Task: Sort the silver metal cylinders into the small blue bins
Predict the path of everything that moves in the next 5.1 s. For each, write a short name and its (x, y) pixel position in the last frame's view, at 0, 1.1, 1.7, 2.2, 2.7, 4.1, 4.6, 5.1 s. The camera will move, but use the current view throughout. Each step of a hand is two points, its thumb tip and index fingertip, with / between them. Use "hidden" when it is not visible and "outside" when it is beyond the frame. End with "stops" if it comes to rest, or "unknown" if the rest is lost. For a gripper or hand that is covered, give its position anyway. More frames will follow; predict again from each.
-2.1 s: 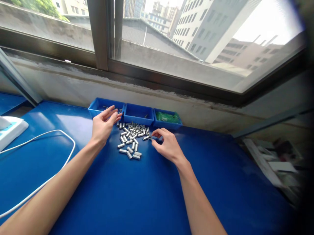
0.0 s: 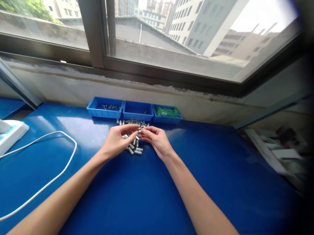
short silver cylinder: hidden (138, 133) (136, 128) (116, 105) hidden hidden hidden hidden
short silver cylinder: hidden hidden hidden hidden (134, 132) (134, 122) (118, 106) hidden
left hand: (139, 133)/(140, 127) (117, 126)/(121, 124) (135, 132)/(138, 127) (117, 101)/(115, 102) (127, 127)/(130, 126) (124, 127)/(127, 125) stops
right hand: (142, 129)/(143, 130) (140, 135)/(138, 136) (138, 129)/(140, 129) (139, 129)/(138, 130) (136, 135)/(134, 132) (136, 124)/(139, 121) (118, 105)/(118, 103) (132, 132)/(130, 132)

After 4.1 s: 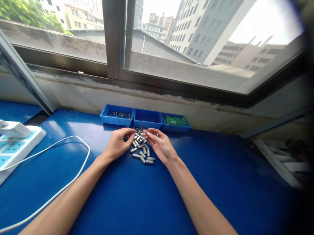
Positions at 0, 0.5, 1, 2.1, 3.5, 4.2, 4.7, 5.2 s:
short silver cylinder: (145, 131) (129, 115) hidden hidden hidden hidden hidden hidden
short silver cylinder: hidden hidden (140, 140) (139, 126) hidden hidden hidden hidden
short silver cylinder: hidden hidden hidden hidden (140, 141) (135, 125) hidden hidden
right hand: (148, 133)/(149, 130) (129, 114)/(130, 112) (143, 140)/(141, 141) (141, 123)/(144, 122) (143, 142)/(143, 140) (135, 124)/(138, 125) (141, 127)/(141, 127) (146, 140)/(145, 140)

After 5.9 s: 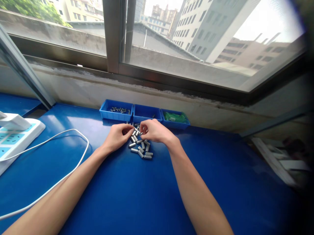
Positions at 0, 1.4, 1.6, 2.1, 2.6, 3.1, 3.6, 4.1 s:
pile of silver metal cylinders: (140, 142) (140, 142) (140, 142) (140, 142) (140, 142) (140, 142) (140, 139) (144, 136)
short silver cylinder: hidden hidden hidden (140, 134) (139, 124) (131, 112) hidden hidden
left hand: (134, 130)/(136, 130) (134, 130)/(136, 131) (134, 130)/(136, 130) (134, 130)/(136, 130) (134, 130)/(137, 131) (134, 130)/(137, 130) (137, 134)/(139, 131) (142, 147)/(143, 137)
right hand: (144, 137)/(142, 134) (141, 134)/(138, 130) (144, 132)/(140, 130) (144, 135)/(142, 135) (139, 123)/(141, 121) (130, 110)/(134, 109) (142, 137)/(144, 131) (146, 144)/(146, 138)

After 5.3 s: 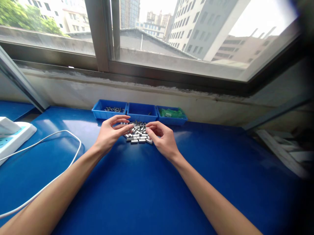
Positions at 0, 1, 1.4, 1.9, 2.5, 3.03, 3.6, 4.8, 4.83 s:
long silver cylinder: hidden (139, 135) (150, 125) (149, 117) hidden hidden hidden hidden hidden
left hand: (134, 126)/(130, 119) (140, 134)/(133, 115) (133, 131)/(134, 125) (134, 144)/(135, 143) (136, 143)/(136, 142) (138, 133)/(135, 129) (138, 137)/(139, 125) (136, 133)/(135, 130) (136, 133)/(135, 130)
right hand: (147, 129)/(147, 128) (139, 141)/(139, 137) (149, 126)/(151, 124) (149, 119)/(149, 118) (148, 130)/(147, 129) (147, 131)/(145, 128) (141, 133)/(140, 132) (145, 127)/(143, 125) (144, 128)/(142, 126)

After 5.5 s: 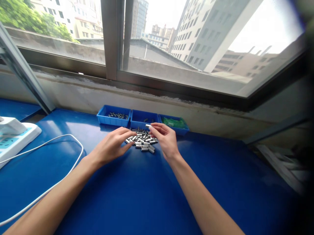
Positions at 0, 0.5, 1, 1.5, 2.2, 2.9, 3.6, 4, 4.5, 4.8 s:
long silver cylinder: hidden hidden hidden hidden (132, 143) (137, 138) (150, 118) hidden hidden hidden
left hand: (133, 142)/(138, 136) (127, 144)/(132, 143) (134, 141)/(140, 135) (138, 140)/(142, 131) (132, 146)/(132, 143) (139, 140)/(136, 134) (132, 142)/(134, 138) (128, 138)/(133, 134) (137, 137)/(137, 129) (139, 136)/(136, 130)
right hand: (149, 127)/(151, 125) (151, 131)/(152, 127) (151, 134)/(151, 131) (143, 139)/(142, 136) (152, 129)/(151, 125) (142, 139)/(140, 136) (151, 115)/(152, 117) (149, 126)/(148, 126) (144, 135)/(144, 133) (142, 138)/(140, 135)

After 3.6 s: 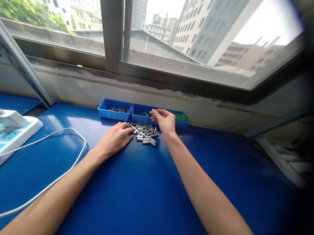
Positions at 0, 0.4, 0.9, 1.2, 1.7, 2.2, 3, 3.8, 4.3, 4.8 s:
long silver cylinder: hidden hidden (137, 127) (140, 128) (145, 127) (148, 114) hidden hidden hidden hidden
short silver cylinder: hidden hidden hidden hidden hidden hidden (134, 133) (135, 123) (124, 110) hidden
left hand: (134, 136)/(136, 132) (130, 132)/(135, 127) (139, 130)/(139, 122) (140, 128)/(138, 123) (137, 130)/(138, 129) (134, 136)/(136, 132) (135, 136)/(136, 135) (137, 123)/(136, 126) (125, 110)/(122, 105) (137, 135)/(144, 134)
right hand: (152, 109)/(154, 111) (150, 119)/(149, 119) (146, 128)/(145, 126) (143, 130)/(142, 128) (147, 126)/(146, 125) (150, 115)/(147, 113) (146, 133)/(142, 132) (146, 130)/(144, 129) (148, 130)/(145, 129) (149, 130)/(146, 130)

